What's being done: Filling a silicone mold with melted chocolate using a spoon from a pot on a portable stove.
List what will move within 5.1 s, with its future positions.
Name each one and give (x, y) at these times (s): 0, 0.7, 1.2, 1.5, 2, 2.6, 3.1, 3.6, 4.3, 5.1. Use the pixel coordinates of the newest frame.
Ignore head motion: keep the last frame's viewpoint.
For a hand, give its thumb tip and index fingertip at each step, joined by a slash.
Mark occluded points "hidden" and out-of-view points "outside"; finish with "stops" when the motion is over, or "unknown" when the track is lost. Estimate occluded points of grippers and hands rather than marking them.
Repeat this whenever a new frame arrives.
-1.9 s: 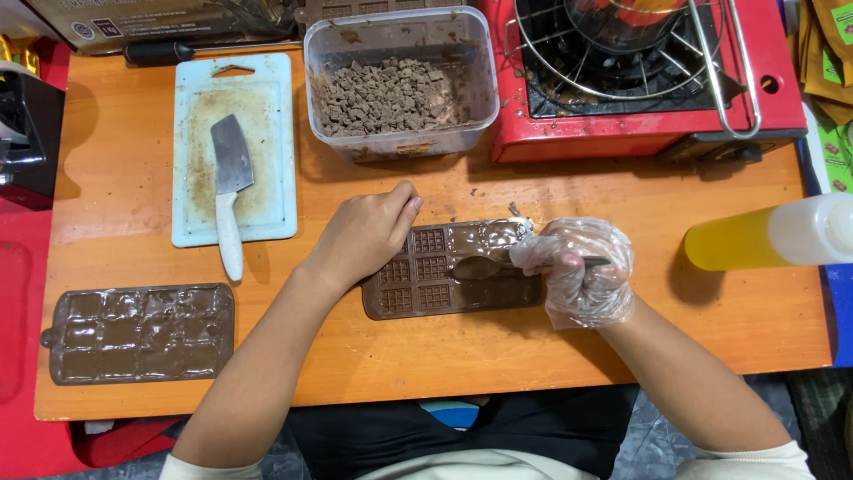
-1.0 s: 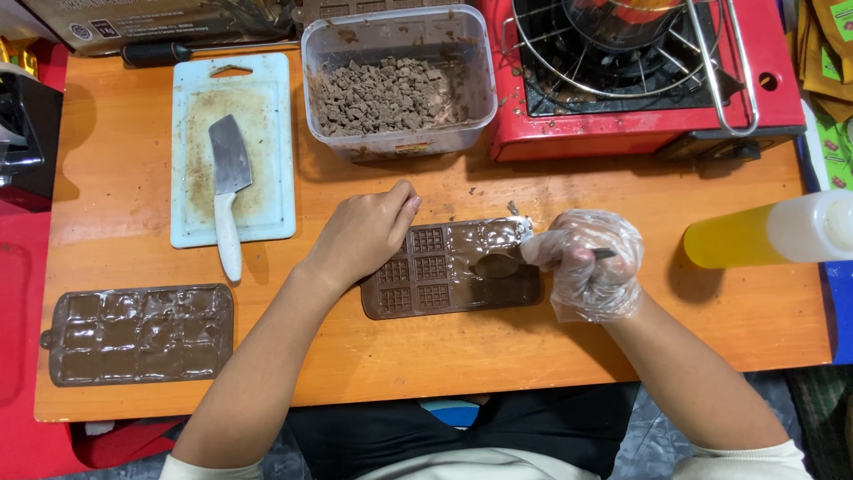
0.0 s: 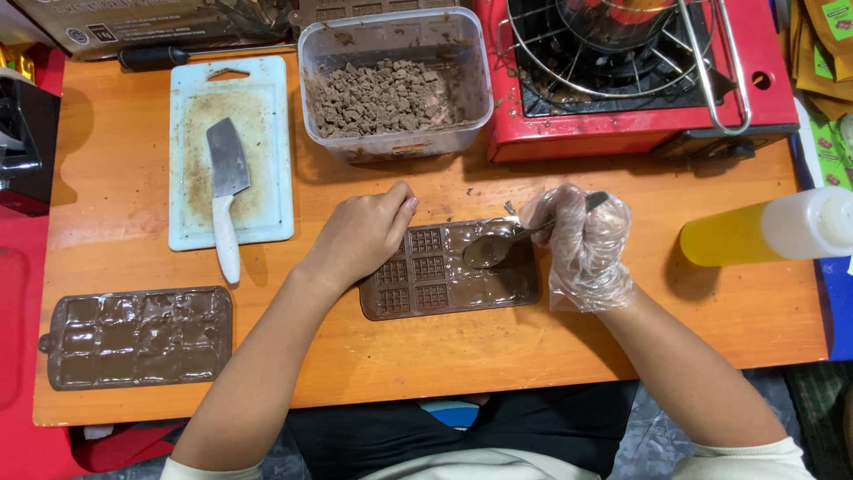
chocolate-coated metal spoon: (526, 232) (545, 231) (553, 226) (553, 229) (549, 239) (549, 239) (557, 235) (562, 232) (568, 234) (566, 242)
right hand: (565, 184)/(525, 227) (592, 172)/(545, 216) (622, 174)/(564, 219) (613, 173)/(563, 220) (611, 200)/(562, 234) (610, 200)/(566, 233) (608, 200)/(571, 234) (608, 202)/(575, 234) (631, 198)/(585, 237) (634, 204)/(594, 246)

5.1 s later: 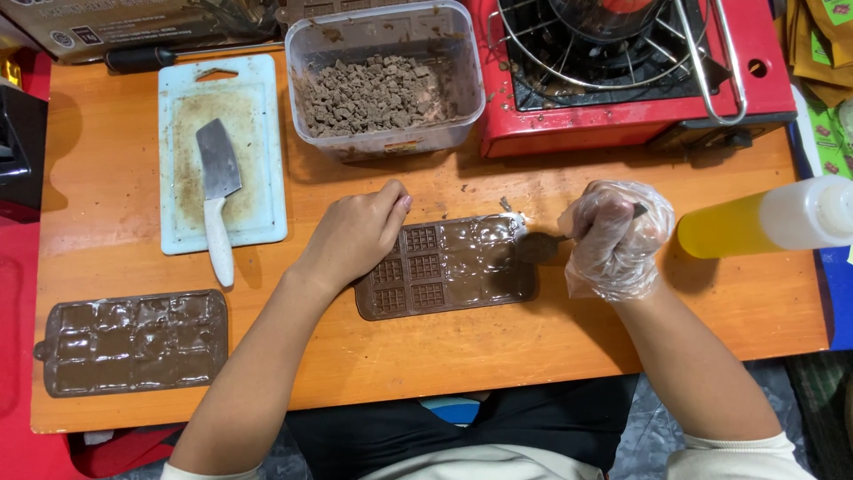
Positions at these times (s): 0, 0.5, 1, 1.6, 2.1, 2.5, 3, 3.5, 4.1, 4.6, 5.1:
chocolate-coated metal spoon: (560, 239) (554, 248) (544, 254) (523, 258) (503, 266) (497, 261) (492, 249) (493, 257) (497, 261) (492, 270) (494, 277)
right hand: (628, 198)/(589, 241) (611, 204)/(578, 251) (611, 223)/(570, 258) (585, 234)/(548, 255) (558, 239)/(521, 251) (543, 241)/(508, 248) (527, 242)/(500, 243) (538, 244)/(505, 249) (542, 246)/(509, 251) stops

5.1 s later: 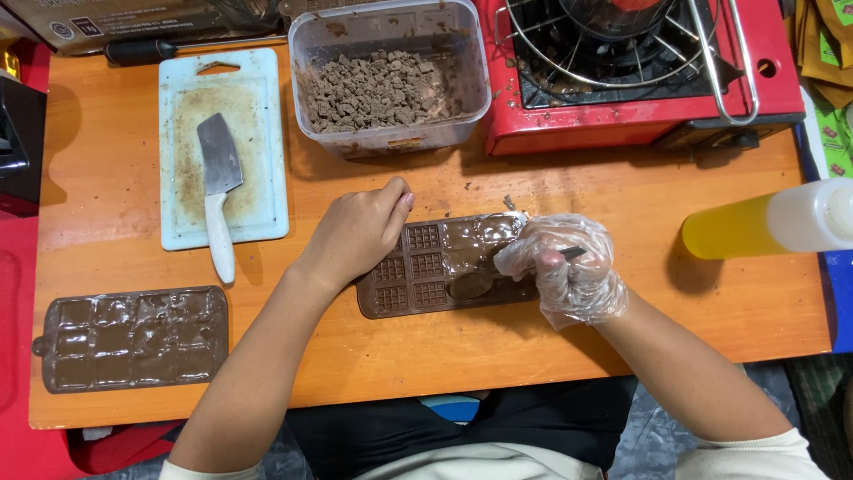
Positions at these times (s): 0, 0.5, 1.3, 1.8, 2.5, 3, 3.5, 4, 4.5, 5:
chocolate-coated metal spoon: (498, 276) (497, 279) (512, 262) (501, 266) (507, 263) (507, 260) (510, 264) (501, 262) (497, 258) (494, 262)
left hand: (406, 199)/(404, 210) (406, 199)/(405, 210) (406, 198)/(405, 210) (406, 198)/(406, 208) (405, 195)/(399, 208) (385, 175)/(382, 190) (418, 204)/(394, 221) stops
right hand: (551, 250)/(514, 254) (548, 249)/(512, 256) (557, 249)/(518, 255) (551, 249)/(514, 256) (558, 248)/(521, 254) (566, 256)/(530, 259) (566, 258)/(532, 262) (553, 253)/(522, 255) (542, 258)/(516, 254) (537, 274)/(515, 261)

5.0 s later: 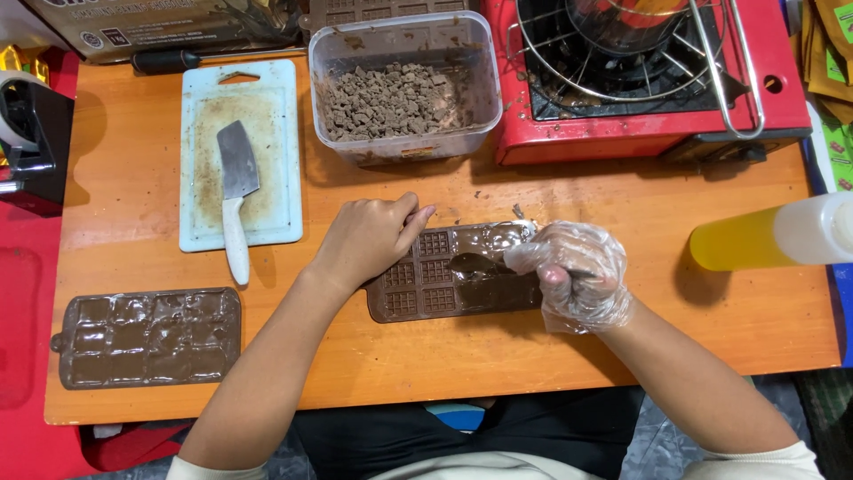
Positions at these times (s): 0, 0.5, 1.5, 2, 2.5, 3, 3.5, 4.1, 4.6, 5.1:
chocolate-coated metal spoon: (504, 268) (499, 272) (498, 263) (497, 264) (496, 265) (498, 262) (501, 260) (502, 257) (496, 256) (491, 256)

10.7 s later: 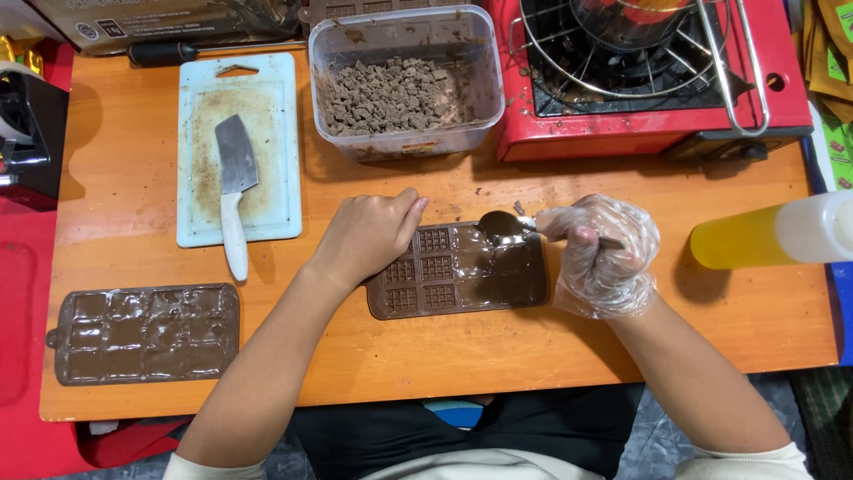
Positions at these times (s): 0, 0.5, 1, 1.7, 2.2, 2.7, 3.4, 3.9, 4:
chocolate-coated metal spoon: (538, 229) (540, 229) (550, 224) (556, 219) (572, 212) (518, 103) (469, 86) (454, 73) (452, 72)
left hand: (422, 203)/(407, 221) (423, 204)/(408, 221) (423, 203)/(408, 221) (423, 202)/(409, 220) (405, 193)/(398, 205) (315, 141)/(306, 123) (316, 140)/(309, 107) (320, 128)/(312, 94) (319, 126)/(311, 91)
right hand: (586, 232)/(555, 235) (592, 227)/(559, 229) (600, 227)/(566, 230) (602, 212)/(567, 224) (652, 186)/(587, 204) (584, 100)/(546, 98) (474, 76)/(476, 70) (457, 70)/(452, 72) (458, 68)/(453, 69)

